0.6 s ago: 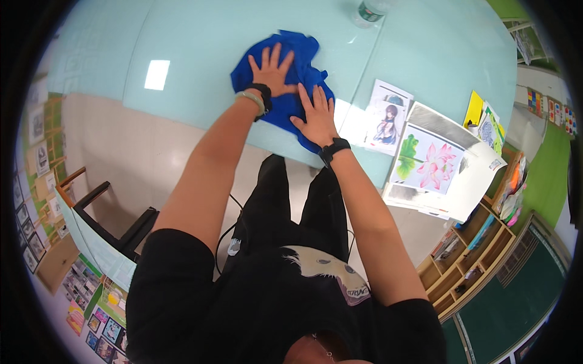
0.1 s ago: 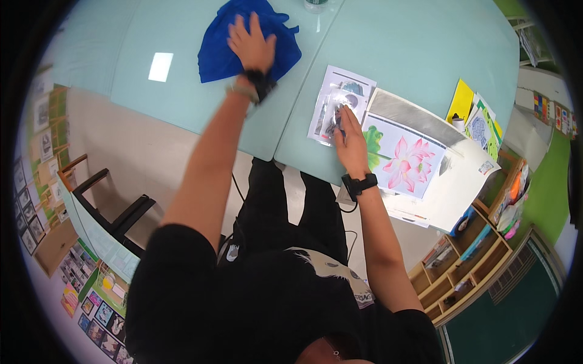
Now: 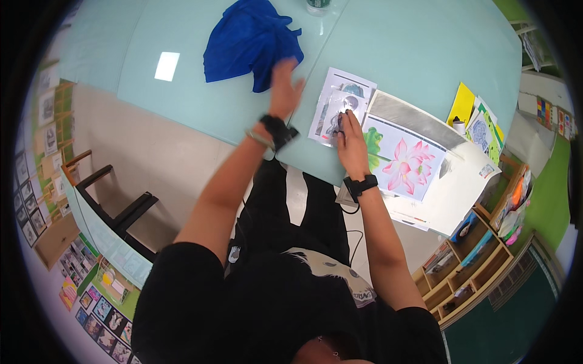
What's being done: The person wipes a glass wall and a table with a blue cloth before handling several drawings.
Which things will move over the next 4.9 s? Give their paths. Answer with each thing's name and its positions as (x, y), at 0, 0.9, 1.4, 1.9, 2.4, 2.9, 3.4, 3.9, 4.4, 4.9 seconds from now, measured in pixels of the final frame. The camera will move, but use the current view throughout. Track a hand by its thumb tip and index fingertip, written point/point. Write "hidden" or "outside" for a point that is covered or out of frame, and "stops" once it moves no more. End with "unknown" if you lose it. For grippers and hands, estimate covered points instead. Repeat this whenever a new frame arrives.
small stack of anime girl pictures: (343, 106) (332, 113) (275, 149) (347, 161) (394, 157) (394, 152) (396, 153) (404, 160) (396, 161) (393, 162)
stack of large drawings with lotus painting: (424, 162) (424, 162) (424, 162) (424, 162) (424, 162) (421, 169) (419, 170) (419, 170) (412, 168) (409, 171)
left hand: (302, 80)/(291, 61) (314, 121)/(310, 117) (249, 145)/(256, 140) (339, 148)/(345, 136) (356, 146)/(341, 123) (357, 141)/(334, 129) (369, 143)/(346, 131) (372, 144)/(354, 126) (353, 133)/(330, 120) (355, 159)/(352, 142)
right hand: (342, 134)/(345, 114) (335, 131)/(362, 112) (292, 154)/(297, 127) (371, 160)/(386, 142) (412, 159)/(430, 143) (466, 181)/(478, 186) (456, 189)/(457, 182) (459, 192)/(462, 186) (442, 203)/(444, 193) (444, 204)/(446, 193)

